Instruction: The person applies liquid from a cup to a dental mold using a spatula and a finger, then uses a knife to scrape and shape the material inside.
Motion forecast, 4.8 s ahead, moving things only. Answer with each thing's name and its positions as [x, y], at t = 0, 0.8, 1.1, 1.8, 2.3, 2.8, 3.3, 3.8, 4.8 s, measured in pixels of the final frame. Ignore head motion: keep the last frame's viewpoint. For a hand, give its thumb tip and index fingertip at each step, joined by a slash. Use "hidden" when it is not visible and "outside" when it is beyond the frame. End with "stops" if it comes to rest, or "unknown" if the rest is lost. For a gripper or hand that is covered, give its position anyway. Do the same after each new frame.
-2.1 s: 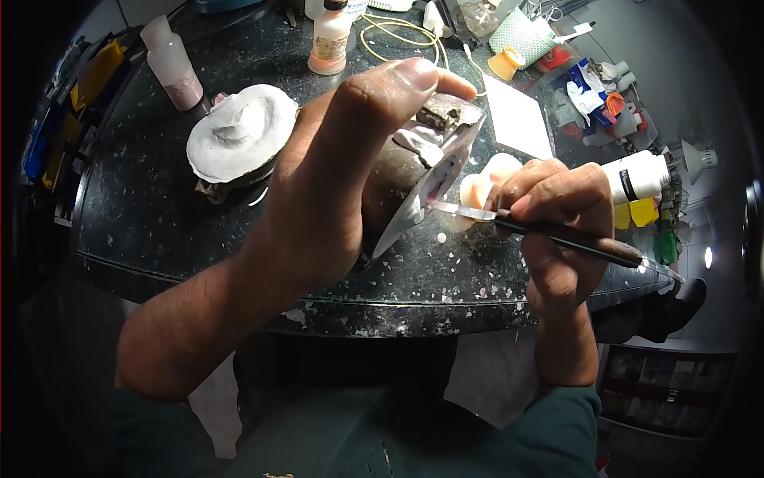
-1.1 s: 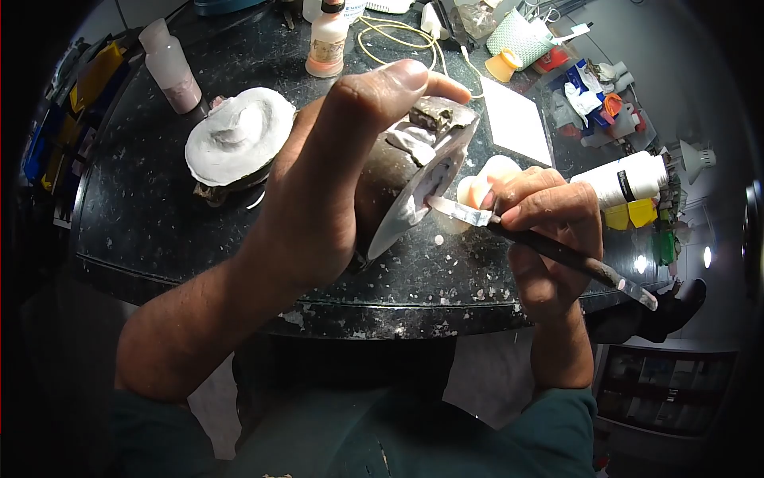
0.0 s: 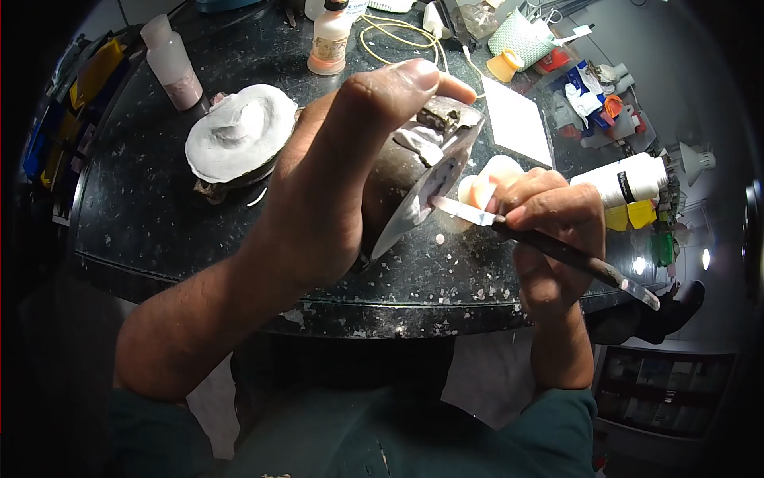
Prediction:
double-ended wax knife with wooden handle: [549, 246] [550, 252] [548, 254] [553, 252] [548, 255] [552, 258] [551, 253] [556, 252] [550, 265]
left hand: [436, 181]/[464, 80] [419, 131]/[458, 82] [408, 97]/[445, 89] [412, 77]/[444, 95] [407, 118]/[450, 91] [400, 74]/[449, 96] [409, 80]/[448, 83] [422, 80]/[457, 108] [410, 83]/[455, 88]
right hand: [510, 242]/[521, 213] [504, 240]/[518, 219] [506, 246]/[514, 222] [517, 265]/[530, 221] [510, 273]/[522, 225] [511, 269]/[527, 224] [512, 251]/[521, 220] [518, 240]/[527, 222] [513, 266]/[523, 229]

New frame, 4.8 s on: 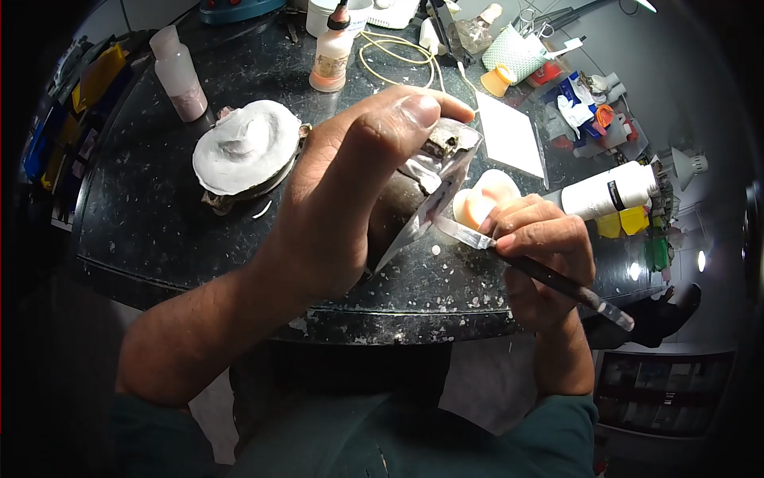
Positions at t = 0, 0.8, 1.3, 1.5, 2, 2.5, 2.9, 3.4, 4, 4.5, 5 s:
metal dental flask with hollow plaster mold: [418, 191] [418, 196] [414, 195] [422, 201] [417, 206] [425, 207] [438, 207] [425, 199] [434, 195] [430, 193] [413, 198]
double-ended wax knife with wooden handle: [538, 271] [563, 255] [564, 261] [565, 264] [565, 264] [564, 253] [615, 271] [575, 181] [565, 186] [564, 179] [538, 225]
left hand: [410, 114]/[450, 109] [394, 112]/[438, 108] [401, 122]/[418, 82] [413, 130]/[435, 101] [417, 125]/[443, 121] [420, 129]/[441, 127] [424, 173]/[451, 103] [396, 91]/[443, 135] [390, 85]/[440, 128] [381, 85]/[437, 128] [385, 83]/[444, 140]
right hand: [503, 273]/[513, 239] [566, 257]/[578, 259] [546, 263]/[552, 246] [502, 319]/[508, 262] [443, 301]/[435, 232] [569, 245]/[583, 250] [621, 268]/[608, 270] [552, 178]/[552, 174] [537, 188]/[538, 185] [548, 181]/[543, 177] [565, 233]/[544, 209]

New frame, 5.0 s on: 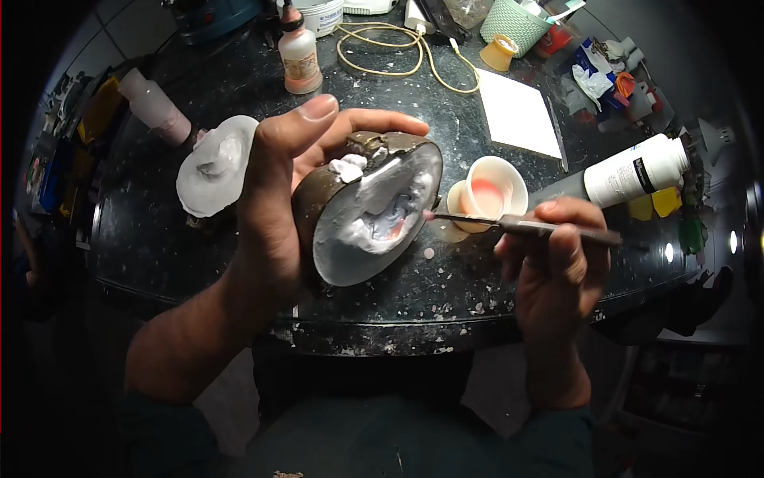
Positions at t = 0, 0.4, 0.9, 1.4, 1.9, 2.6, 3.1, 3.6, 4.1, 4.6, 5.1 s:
metal dental flask with hollow plaster mold: [369, 208] [365, 205] [360, 202] [374, 210] [388, 227] [367, 226] [369, 227] [361, 237] [375, 238] [382, 245] [378, 248]
double-ended wax knife with wooden handle: [531, 228] [509, 299] [610, 297] [592, 249] [589, 258] [589, 258] [589, 258] [589, 258] [589, 258] [593, 257] [595, 257]
right hand: [569, 237]/[544, 204] [483, 312]/[509, 270] [633, 329]/[626, 288] [590, 248]/[598, 250] [562, 259]/[565, 238] [511, 309]/[505, 273] [396, 354]/[411, 242] [396, 350]/[411, 248] [400, 318]/[409, 258] [528, 281]/[550, 258] [598, 272]/[603, 281]

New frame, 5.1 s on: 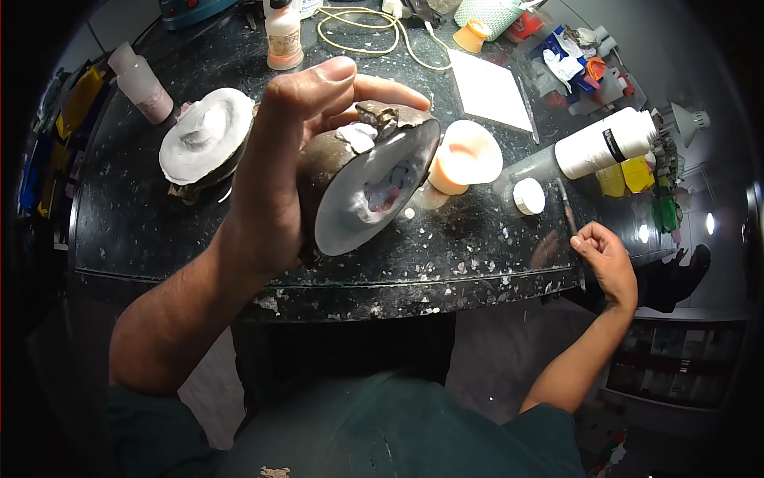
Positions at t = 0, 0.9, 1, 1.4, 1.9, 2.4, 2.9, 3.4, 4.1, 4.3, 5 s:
metal dental flask with hollow plaster mold: [369, 178] [365, 181] [364, 181] [358, 176] [350, 172] [351, 173] [360, 171] [364, 176] [352, 173] [351, 168] [352, 163]
double-ended wax knife with wooden handle: [571, 222] [514, 178] [513, 180] [518, 205] [519, 217] [511, 234] [533, 228] [512, 217] [523, 215] [519, 223] [555, 235]
left hand: [339, 115]/[396, 53] [390, 182]/[373, 67] [391, 188]/[375, 70] [350, 125]/[352, 35] [365, 155]/[340, 28] [379, 204]/[350, 40] [280, 45]/[411, 72] [267, 88]/[400, 80] [225, 137]/[355, 23] [384, 205]/[350, 47] [280, 57]/[382, 62]
right hand: [574, 237]/[580, 246] [514, 181]/[526, 142] [509, 183]/[525, 145] [498, 213]/[525, 165] [518, 224]/[533, 182] [516, 271]/[525, 214] [569, 259]/[547, 195] [535, 233]/[517, 183] [549, 221]/[530, 183] [538, 245]/[531, 197] [578, 249]/[570, 212]

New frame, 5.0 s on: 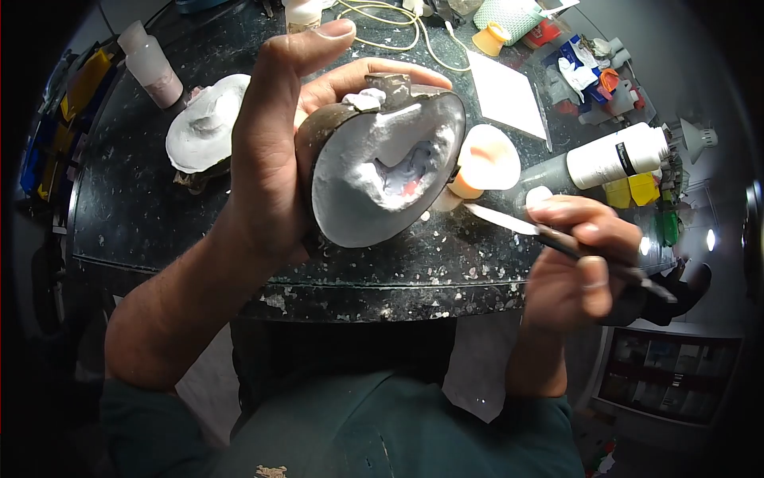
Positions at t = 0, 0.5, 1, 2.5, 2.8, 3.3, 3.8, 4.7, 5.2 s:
metal dental flask with hollow plaster mold: [381, 163] [374, 154] [418, 161] [400, 161] [410, 171] [390, 178] [389, 180] [392, 191] [396, 189]
double-ended wax knife with wooden handle: [575, 249] [584, 229] hidden hidden hidden [580, 226] stops
left hand: [321, 41]/[414, 60] [289, 22]/[409, 62] [399, 141]/[419, 14] [397, 62]/[453, 51] [366, 137]/[410, 25] [323, 48]/[403, 56] [331, 29]/[432, 97] [367, 66]/[428, 97] [366, 51]/[435, 118]
right hand: [596, 263]/[589, 227] [582, 235]/[586, 222] [554, 210]/[560, 185] [562, 227]/[555, 208] [567, 227]/[562, 204] [424, 318]/[420, 205] [423, 323]/[419, 209] [469, 264]/[453, 220] [585, 246]/[594, 238]

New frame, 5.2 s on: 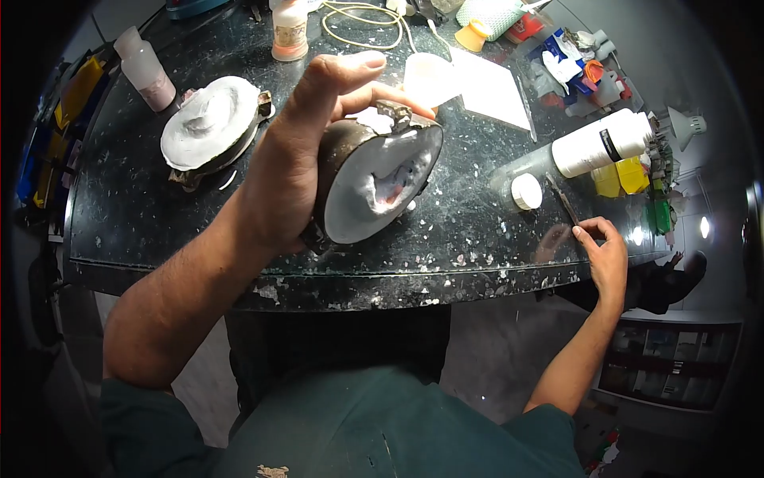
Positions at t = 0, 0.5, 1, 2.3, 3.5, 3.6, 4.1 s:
metal dental flask with hollow plaster mold: [377, 176] [375, 164] [365, 159] [366, 158] [362, 154] stops
double-ended wax knife with wooden handle: [569, 212] [611, 255] [537, 179] [523, 193] [495, 232] [497, 246] [524, 225]
left hand: [343, 48]/[414, 110] [389, 148]/[391, 34] [380, 143]/[379, 46] [386, 153]/[379, 44] [274, 47]/[401, 53] [260, 43]/[371, 38] [245, 20]/[433, 68]
right hand: [575, 234]/[582, 226] [621, 262]/[605, 239] [474, 187]/[512, 141] [467, 193]/[490, 152] [468, 224]/[487, 200] [468, 233]/[482, 218] [484, 247]/[517, 188]

